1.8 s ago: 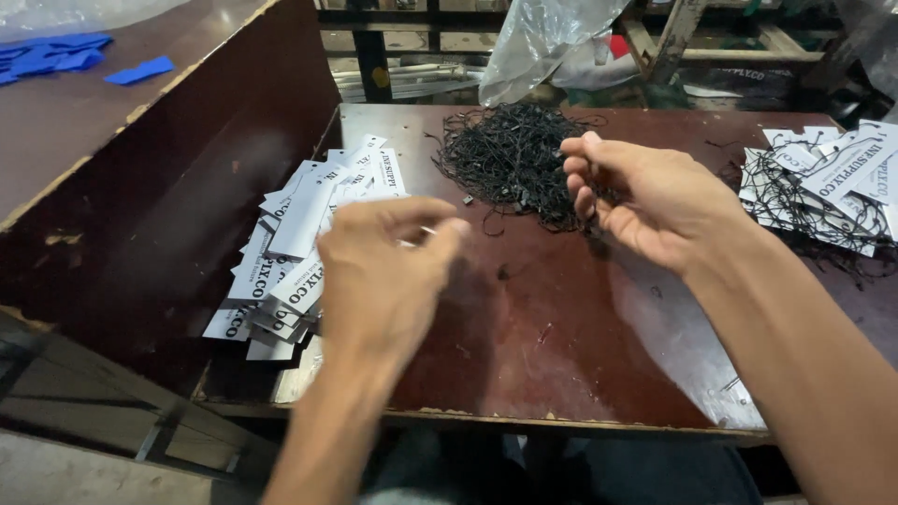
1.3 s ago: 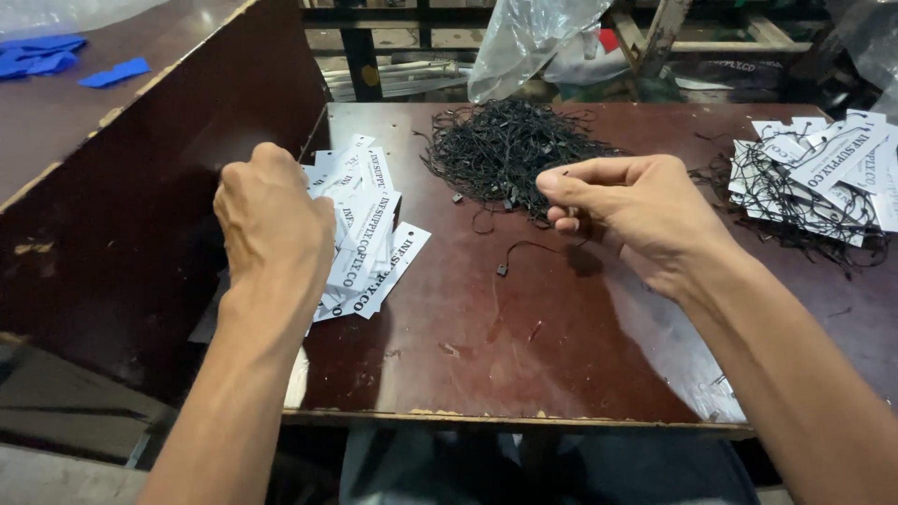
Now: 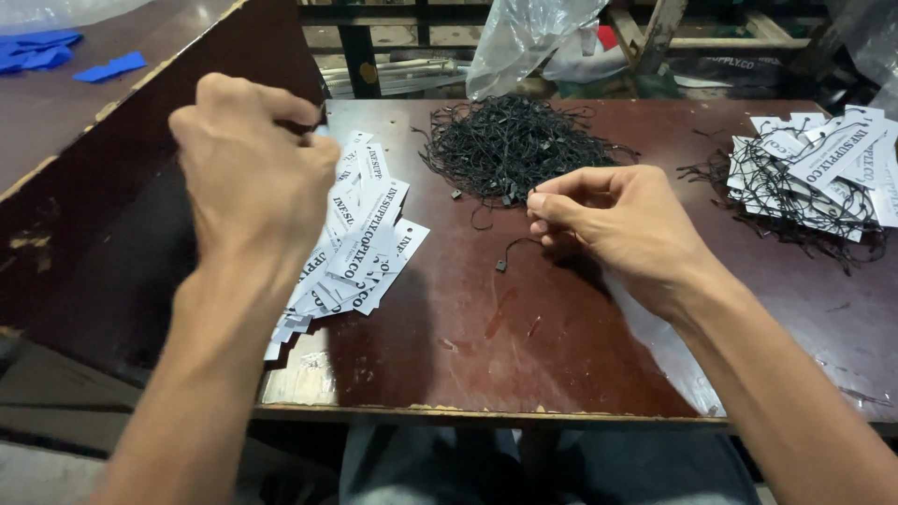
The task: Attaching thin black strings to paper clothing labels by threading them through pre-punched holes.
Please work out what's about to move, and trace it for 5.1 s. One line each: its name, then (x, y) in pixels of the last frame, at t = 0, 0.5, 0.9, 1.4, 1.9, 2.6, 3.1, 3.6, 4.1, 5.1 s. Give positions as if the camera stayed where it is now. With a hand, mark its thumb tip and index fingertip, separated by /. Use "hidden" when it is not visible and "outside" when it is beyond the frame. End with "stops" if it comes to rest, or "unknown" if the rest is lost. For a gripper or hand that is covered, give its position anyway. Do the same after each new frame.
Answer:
white INF.SUPPLY.CO paper label: (317, 147) (492, 224) (493, 221) (491, 227) (509, 251) (499, 207) (511, 199) (527, 191) (516, 178) (647, 124)
thin black string with fastener: (533, 238) (526, 237) (524, 237) (521, 239) (511, 197) (461, 192) (465, 160) (459, 146) (514, 191) (646, 150)
left hand: (315, 142)/(318, 119) (490, 195)/(509, 167) (500, 186)/(507, 179) (490, 195)/(498, 179) (510, 198)/(520, 182) (460, 161)/(462, 156) (437, 149)/(438, 146) (407, 150)/(401, 150) (505, 209)/(504, 194) (578, 269)/(580, 231)
right hand: (526, 200)/(527, 207) (517, 213)/(509, 218) (516, 208)/(507, 209) (512, 191)/(493, 201) (510, 193)/(496, 220) (537, 224)/(525, 234) (546, 239)/(538, 236) (556, 226)/(551, 225) (538, 209)/(537, 210) (661, 166)/(664, 162)

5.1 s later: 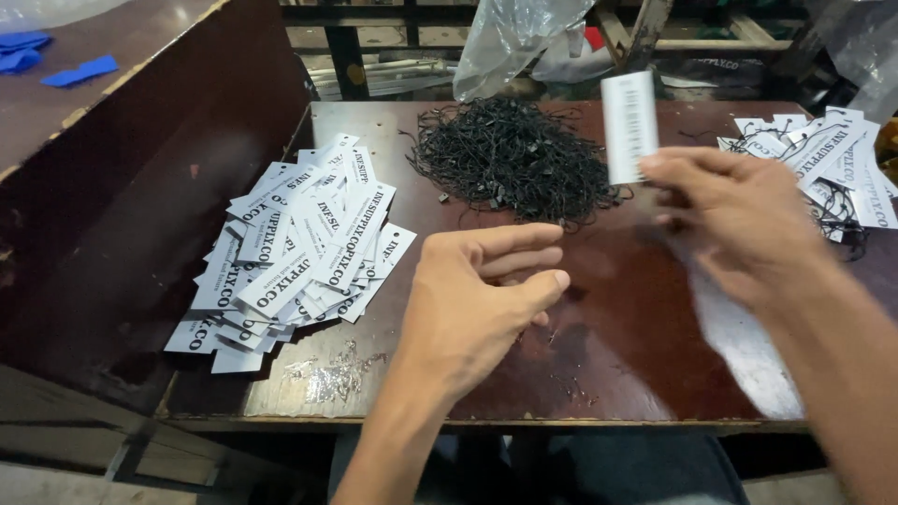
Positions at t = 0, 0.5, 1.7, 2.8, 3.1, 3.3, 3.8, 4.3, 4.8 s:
white INF.SUPPLY.CO paper label: (630, 128) (833, 153) (824, 162) stops
thin black string with fastener: (631, 151) (825, 157) hidden hidden hidden hidden hidden hidden hidden
thin black string with fastener: hidden hidden hidden (534, 174) (525, 206) (519, 219) (498, 231) (530, 225) (541, 220)
left hand: (563, 274)/(565, 235) (539, 268)/(549, 258) (444, 260)/(464, 254) (516, 183)/(529, 217) (529, 173)/(542, 198) (522, 195)/(523, 197) (500, 188)/(501, 185) (516, 236)/(535, 239) (497, 267)/(516, 274)
right hand: (646, 168)/(649, 164) (839, 177)/(858, 173) (569, 178)/(560, 177) (536, 144)/(534, 145) (518, 196)/(511, 194) (516, 224)/(523, 212) (505, 242)/(496, 248) (516, 180)/(499, 190) (543, 143)/(529, 152)

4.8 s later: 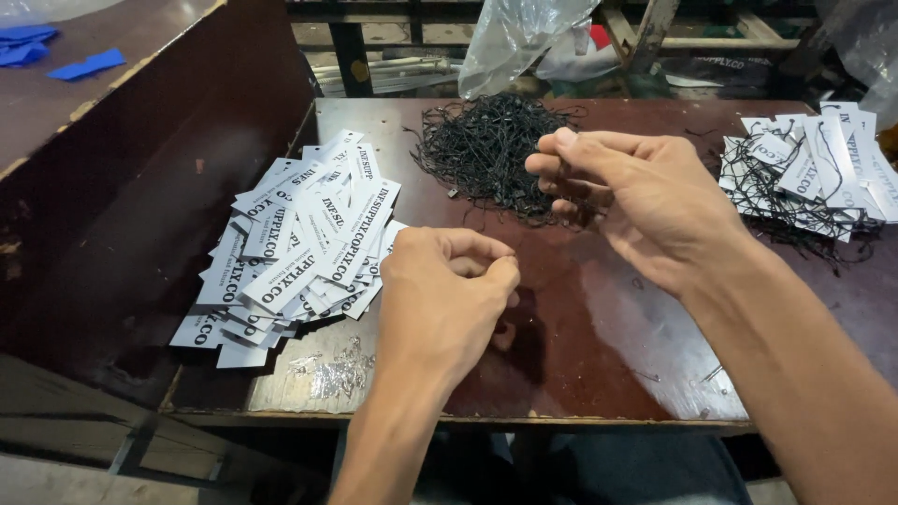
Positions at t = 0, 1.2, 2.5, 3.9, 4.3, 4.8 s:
white INF.SUPPLY.CO paper label: (365, 231) (372, 204) (491, 203) (532, 246) (509, 223) (485, 212)
thin black string with fastener: (547, 217) (528, 258) (504, 235) (500, 233) (480, 228) (465, 244)
left hand: (503, 264)/(521, 271) (381, 208)/(358, 176) (479, 216)/(489, 223) (509, 203)/(490, 195) (477, 193)/(480, 190) (442, 173)/(442, 175)
right hand: (550, 140)/(536, 149) (556, 197)/(561, 208) (507, 193)/(507, 202) (512, 179)/(489, 231) (501, 212)/(489, 223) (527, 237)/(515, 240)

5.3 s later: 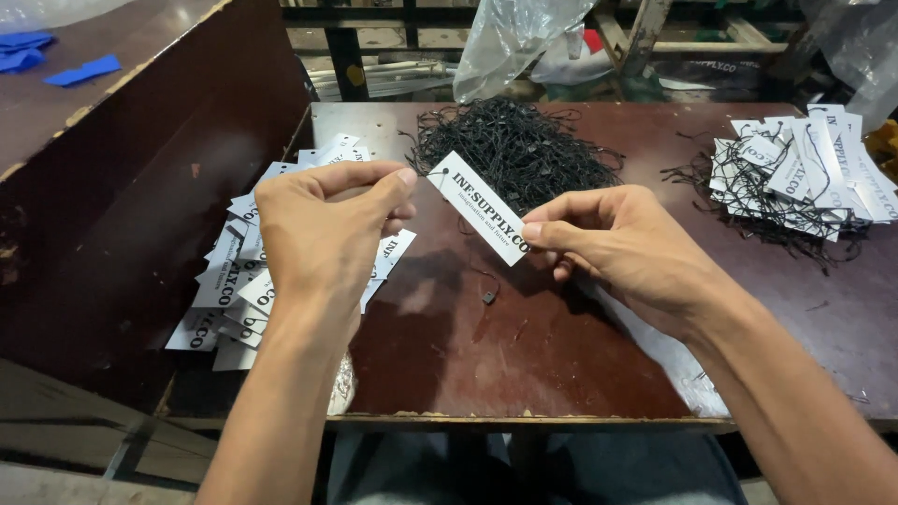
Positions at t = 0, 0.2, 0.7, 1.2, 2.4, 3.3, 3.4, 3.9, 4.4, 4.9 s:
white INF.SUPPLY.CO paper label: (481, 208) (484, 205) (508, 166) (545, 143) (865, 166) stops
thin black string with fastener: (439, 180) (438, 176) (496, 169) (554, 179) (847, 180) hidden hidden hidden hidden hidden
thin black string with fastener: hidden hidden hidden hidden hidden hidden hidden hidden (499, 190) (522, 172)
left hand: (410, 173)/(417, 178) (413, 176)/(416, 181) (471, 207)/(476, 200) (561, 257)/(569, 261) (529, 252)/(534, 261) (494, 227)/(505, 238) (486, 211)/(498, 219) (481, 197)/(493, 196) (477, 205)/(489, 202) (494, 192)/(504, 188)
right hand: (521, 232)/(516, 241) (524, 231)/(520, 237) (535, 205)/(530, 207) (552, 187)/(550, 187) (847, 188)/(853, 189) (702, 151)/(702, 159) (627, 169)/(628, 164) (506, 183)/(510, 172) (501, 185)/(505, 175) (537, 144)/(527, 138)

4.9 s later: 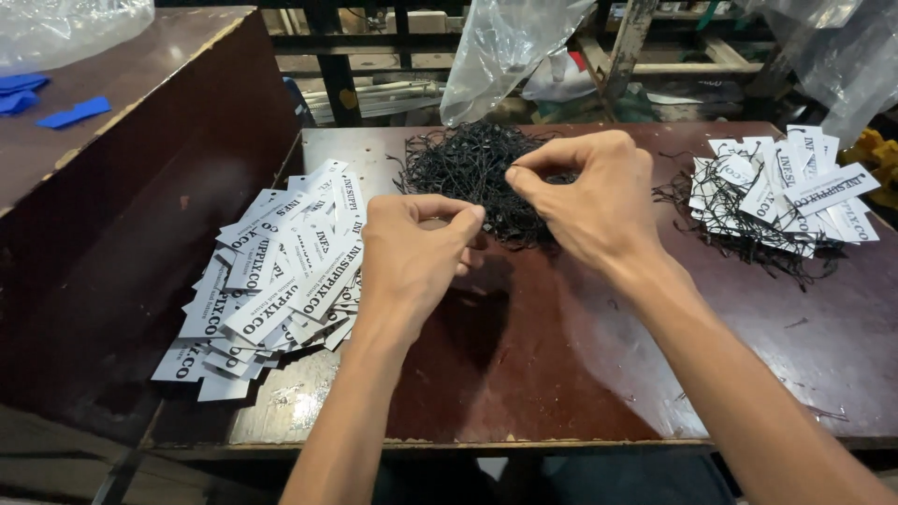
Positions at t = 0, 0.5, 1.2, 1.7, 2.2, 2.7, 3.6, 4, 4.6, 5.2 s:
white INF.SUPPLY.CO paper label: (316, 244) (316, 244) (316, 244) (316, 244) (316, 244) (316, 244) (316, 244) hidden hidden (326, 183)
thin black string with fastener: (501, 196) (531, 225) (516, 237) (510, 237) (492, 250) (475, 217) (445, 256) (448, 252) (460, 253) (456, 251)
left hand: (473, 217)/(484, 212) (541, 232)/(530, 207) (490, 247)/(485, 241) (493, 313)/(488, 310) (439, 319)/(436, 316) (391, 245)/(397, 247) (446, 241)/(431, 243) (412, 232)/(397, 221) (343, 241)/(342, 166) (339, 196)/(300, 106)
right hand: (515, 170)/(505, 164) (523, 198)/(522, 208) (541, 211)/(539, 209) (523, 190)/(525, 177) (535, 180)/(539, 166) (546, 159)/(553, 176) (448, 261)/(428, 257) (461, 255)/(456, 259) (475, 252)/(473, 257) (473, 254)/(470, 260)

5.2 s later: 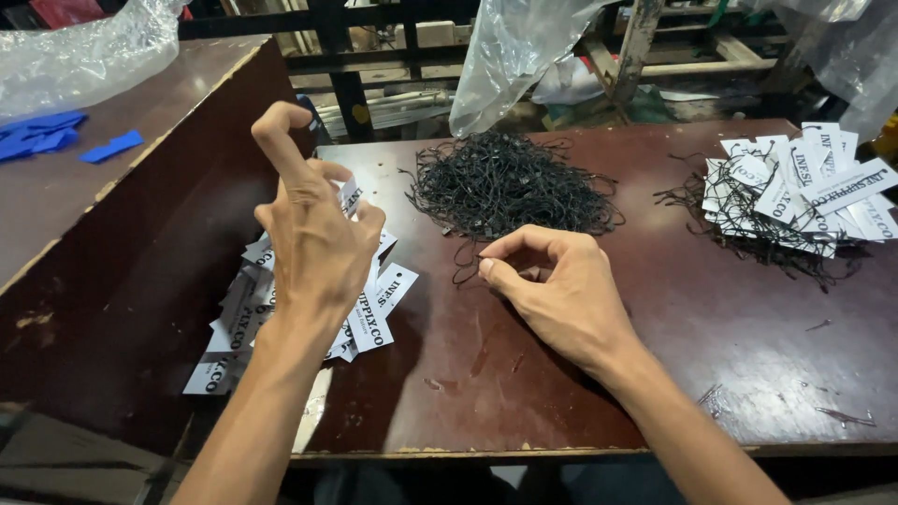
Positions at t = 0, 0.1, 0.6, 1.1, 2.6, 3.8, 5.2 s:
white INF.SUPPLY.CO paper label: (341, 205) (353, 190) (422, 237) (459, 270) (494, 310) (463, 271) (512, 241)
thin black string with fastener: (467, 264) (467, 262) (470, 269) (483, 272) (459, 265) (420, 240) (418, 218)
left hand: (354, 214)/(315, 134) (358, 210)/(317, 120) (426, 254)/(358, 142) (478, 273)/(414, 187) (469, 264)/(469, 257) (421, 233)/(422, 232) (353, 230)/(347, 228)
right hand: (485, 266)/(481, 272) (483, 265)/(481, 272) (484, 262)/(482, 268) (484, 261)/(481, 269) (465, 253)/(459, 287) (492, 297)/(479, 305) (536, 266)/(528, 268)

